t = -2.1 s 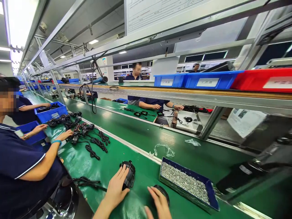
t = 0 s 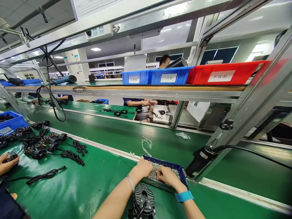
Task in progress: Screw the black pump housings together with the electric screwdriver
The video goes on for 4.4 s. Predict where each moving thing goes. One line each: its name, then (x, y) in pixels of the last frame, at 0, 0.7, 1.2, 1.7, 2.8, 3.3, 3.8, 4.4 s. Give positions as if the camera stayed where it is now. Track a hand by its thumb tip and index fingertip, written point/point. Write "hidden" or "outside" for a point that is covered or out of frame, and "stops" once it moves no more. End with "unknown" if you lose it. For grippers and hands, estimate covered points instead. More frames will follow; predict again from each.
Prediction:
left hand: (152, 174)/(151, 175) (132, 177)/(133, 177) (133, 204)/(134, 206) (134, 203)/(133, 203) (149, 176)/(150, 175) (150, 169)/(152, 169) (135, 182)/(135, 179) (135, 185)/(138, 187)
right hand: (161, 178)/(160, 180) (160, 205)/(159, 208) (159, 218)/(152, 214) (160, 178)/(159, 182) (156, 186)/(157, 187) (149, 186)/(148, 188) (152, 201)/(147, 188) (163, 194)/(159, 183)

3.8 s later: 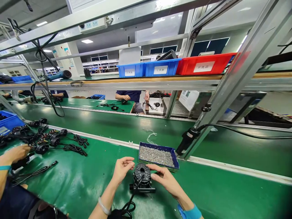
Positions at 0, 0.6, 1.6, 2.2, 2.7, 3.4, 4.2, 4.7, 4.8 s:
black pump housing with cable: (142, 178) (142, 178) (144, 184) (144, 184) (145, 185) (145, 185) (148, 187) (153, 186) (152, 185)
black electric screwdriver: (187, 140) (187, 140) (182, 154) (170, 156) (168, 160) (148, 151) (148, 153) (145, 143) (144, 142)
left hand: (135, 162)/(135, 161) (134, 166)/(138, 167) (147, 205)/(143, 175) (147, 205)/(143, 176) (148, 205)/(144, 176) (149, 205)/(146, 176) (156, 206)/(148, 177) (159, 198)/(150, 179) (159, 198)/(150, 179)
right hand: (149, 174)/(145, 167) (158, 169)/(155, 162) (204, 151)/(170, 143) (193, 153)/(156, 151) (189, 163)/(155, 160) (165, 148)/(138, 151) (172, 148)/(139, 151) (159, 140)/(138, 142) (156, 139)/(138, 142)

